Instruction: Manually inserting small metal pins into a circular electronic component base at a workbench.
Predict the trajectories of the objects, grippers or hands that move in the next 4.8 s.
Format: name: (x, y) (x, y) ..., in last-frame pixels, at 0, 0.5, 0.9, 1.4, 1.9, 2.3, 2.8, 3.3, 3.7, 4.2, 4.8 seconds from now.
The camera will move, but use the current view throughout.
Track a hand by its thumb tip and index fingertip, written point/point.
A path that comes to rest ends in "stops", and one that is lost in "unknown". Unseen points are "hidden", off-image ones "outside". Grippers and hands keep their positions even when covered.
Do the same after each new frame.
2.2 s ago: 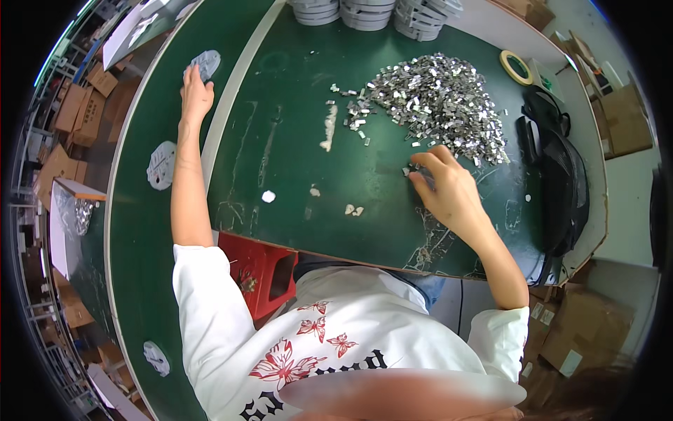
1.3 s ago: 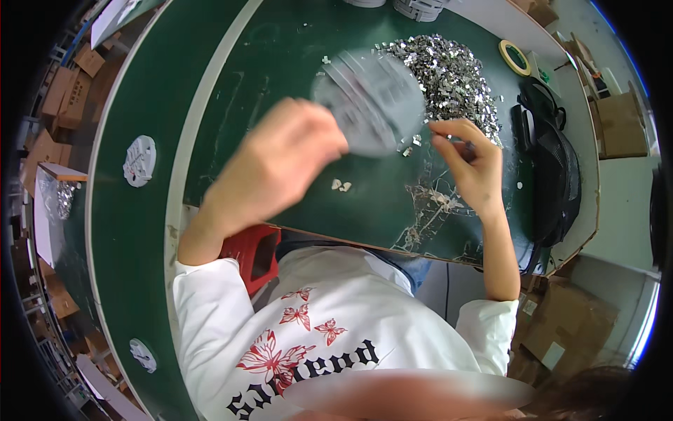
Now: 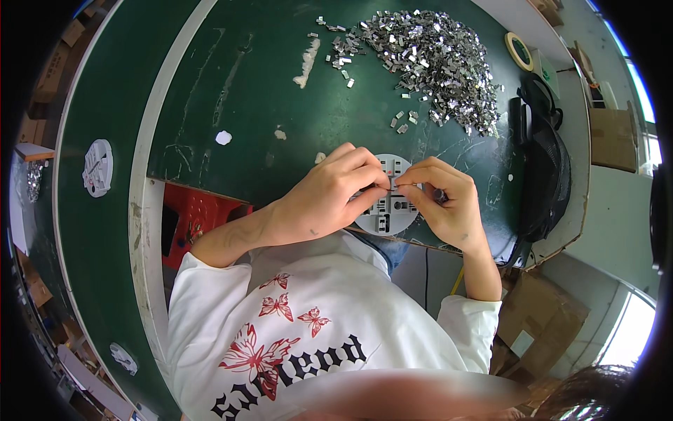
round grey plastic socket base: (384, 194) (379, 193) (376, 189) (376, 195) (373, 192) (375, 196) (374, 199) (374, 198) (375, 194) stops
small purple-handled screwdriver: (440, 196) (416, 200) (403, 211) (503, 185) (466, 176) (496, 170) (417, 140) (445, 178) (447, 213) (438, 214) (404, 204)
small metal clip: (393, 184) (382, 185) (380, 187) hidden hidden hidden hidden hidden hidden hidden hidden
small metal clip: hidden hidden hidden hidden hidden hidden (398, 127) (403, 158) (400, 188) (394, 191) (377, 188)
left hand: (378, 194)/(382, 188) (366, 188)/(373, 178) (366, 189)/(373, 180) (376, 224)/(382, 160) (375, 236)/(382, 158) (376, 234)/(382, 158) (374, 234)/(379, 159) (384, 216)/(389, 167) (383, 196)/(385, 190) (381, 196)/(384, 191) (367, 192)/(368, 185)
right hand: (405, 189)/(400, 182) (396, 188)/(393, 181) (396, 194)/(391, 187) (445, 167)/(451, 199) (438, 142)/(438, 191) (449, 136)/(444, 175) (409, 133)/(399, 119) (418, 163)/(409, 152) (408, 197)/(407, 189) (401, 201)/(402, 192) (393, 195)/(388, 189)

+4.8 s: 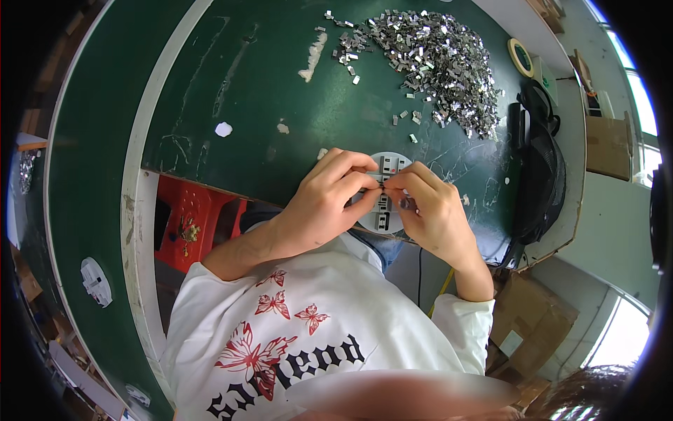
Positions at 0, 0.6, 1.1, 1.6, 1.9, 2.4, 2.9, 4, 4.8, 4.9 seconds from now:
round grey plastic socket base: (384, 193) (382, 194) (386, 191) (385, 193) (387, 194) (178, 62) (80, 241) stops
round grey plastic socket base: hidden hidden hidden hidden hidden hidden hidden outside (377, 204) (376, 199)
small purple-handled screwdriver: (408, 203) (405, 200) (484, 207) (466, 215) (469, 208) (510, 204) (428, 185) (413, 186) (407, 128) (409, 128)
left hand: (371, 190)/(373, 184) (371, 192)/(370, 187) (382, 222)/(386, 161) (380, 235)/(387, 149) (380, 234)/(388, 150) (216, 91)/(151, 49) (203, 5)/outside outside (324, 200)/(348, 205) (327, 204)/(348, 207)
right hand: (397, 194)/(393, 188) (394, 194)/(394, 186) (431, 189)/(432, 213) (467, 193)/(424, 219) (465, 190)/(426, 211) (509, 179)/(475, 201) (406, 160)/(419, 172) (398, 180)/(407, 173) (393, 126)/(396, 118) (392, 127)/(397, 120)

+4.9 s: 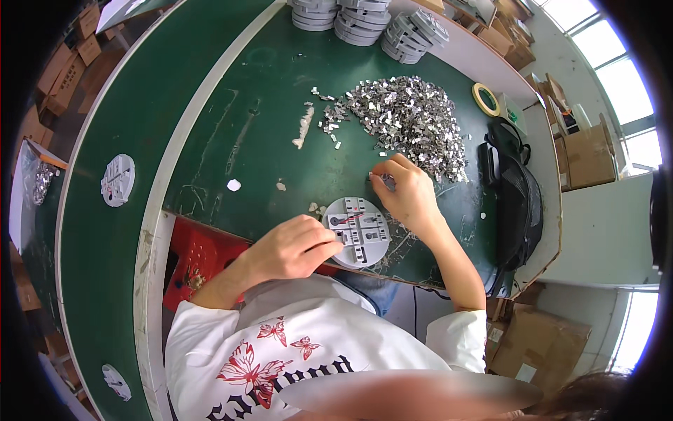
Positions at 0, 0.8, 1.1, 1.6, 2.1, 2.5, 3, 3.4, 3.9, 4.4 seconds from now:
small purple-handled screwdriver: (388, 181) (388, 182) (392, 186) (403, 182) (429, 213) (411, 216) (405, 216) (391, 228) (384, 237) (378, 244)
small metal clip: hidden hidden (372, 178) (379, 174) (384, 219) (371, 220) (368, 220) (360, 220) (358, 228) (359, 226)
left hand: (320, 247)/(337, 247) (326, 259)/(340, 257) (326, 256)/(338, 253) (346, 241)/(353, 235) (358, 232)/(362, 224) (357, 228)/(361, 220) (357, 228)/(361, 222) (349, 225)/(354, 217) stops
right hand: (374, 181)/(377, 175) (377, 181)/(383, 177) (379, 183)/(383, 178) (384, 179)/(387, 178) (392, 216)/(388, 210) (380, 220)/(377, 217) (375, 220)/(374, 217) (369, 222)/(370, 217) (367, 230)/(368, 223) (375, 234)/(368, 225)

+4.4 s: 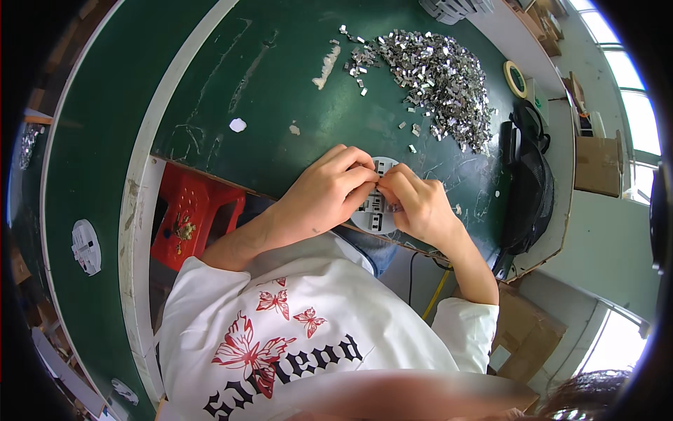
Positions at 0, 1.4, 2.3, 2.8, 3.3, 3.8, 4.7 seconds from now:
small purple-handled screwdriver: (395, 207) (419, 195) (393, 209) (406, 201) (455, 186) (504, 187) (438, 200)
small metal clip: hidden hidden hidden hidden hidden (411, 151) (397, 191)
left hand: (368, 187)/(375, 179) (372, 191)/(376, 183) (366, 193)/(372, 184) (364, 210)/(372, 178) unknown
right hand: (394, 195)/(389, 186) (389, 196)/(389, 186) (393, 202)/(387, 191) (399, 195)/(400, 195) (437, 153)/(427, 201) (470, 149)/(454, 182) (406, 194)/(405, 186)

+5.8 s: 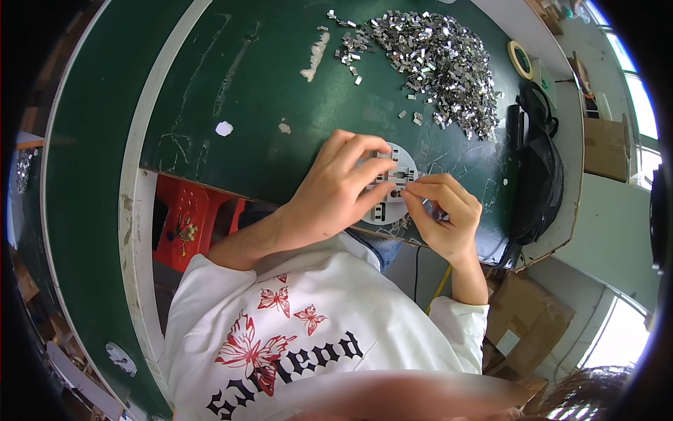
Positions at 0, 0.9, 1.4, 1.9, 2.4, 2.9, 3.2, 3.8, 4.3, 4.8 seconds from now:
round grey plastic socket base: (383, 183) (380, 183) (378, 185) (376, 185) (378, 189) (381, 188) (368, 178) (79, 108) stops
round grey plastic socket base: hidden hidden hidden hidden hidden hidden hidden outside outside (390, 168)
small purple-handled screwdriver: (442, 214) (429, 202) (414, 199) (404, 190) (507, 200) (438, 211) (430, 184) (416, 144) (407, 122) (480, 166)
small metal clip: (401, 189) (393, 180) (382, 180) (379, 178) hidden hidden hidden hidden hidden hidden
small metal clip: hidden hidden hidden hidden hidden hidden hidden hidden (395, 111) (435, 155)
left hand: (384, 188)/(390, 177) (379, 180)/(384, 174) (368, 183)/(371, 175) (367, 183)/(368, 174) (376, 210)/(381, 154) (377, 229)/(385, 146) (355, 210)/(358, 118) outside outside (348, 193)/(362, 189)
right hand: (404, 196)/(408, 192) (403, 183)/(407, 178) (399, 190)/(396, 178) (399, 188)/(395, 181) (467, 180)/(450, 211) (440, 177)/(409, 206) (538, 194)/(491, 215) (484, 162)/(473, 187) (409, 121)/(401, 107) (445, 163)/(439, 149)

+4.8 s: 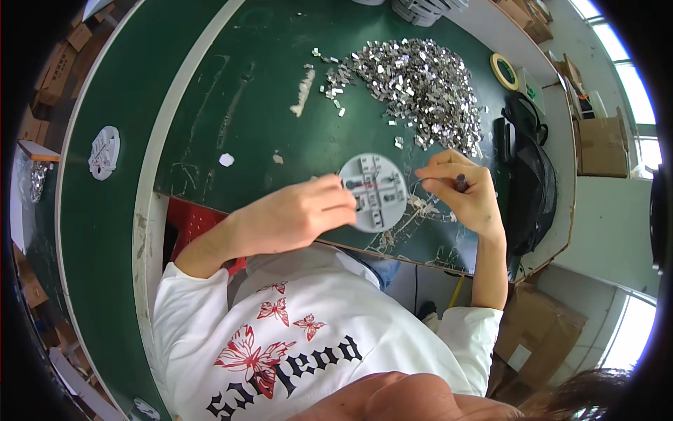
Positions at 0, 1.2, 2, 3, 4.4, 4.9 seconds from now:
round grey plastic socket base: (372, 193) (375, 213) stops
small purple-handled screwdriver: (461, 183) (427, 198) (393, 220) (382, 219) (428, 143) (435, 143)
small metal clip: (417, 178) (384, 205) (374, 204) (374, 201) hidden hidden
left hand: (336, 217)/(347, 213) (372, 211)/(376, 205) (361, 207)/(368, 199) (362, 206)/(368, 198) (372, 248)/(376, 174) (369, 251)/(374, 179)
right hand: (427, 184)/(420, 172) (393, 204)/(388, 201) (395, 214)/(382, 203) (390, 216)/(379, 206) (416, 135)/(418, 131) (413, 139)/(410, 123)

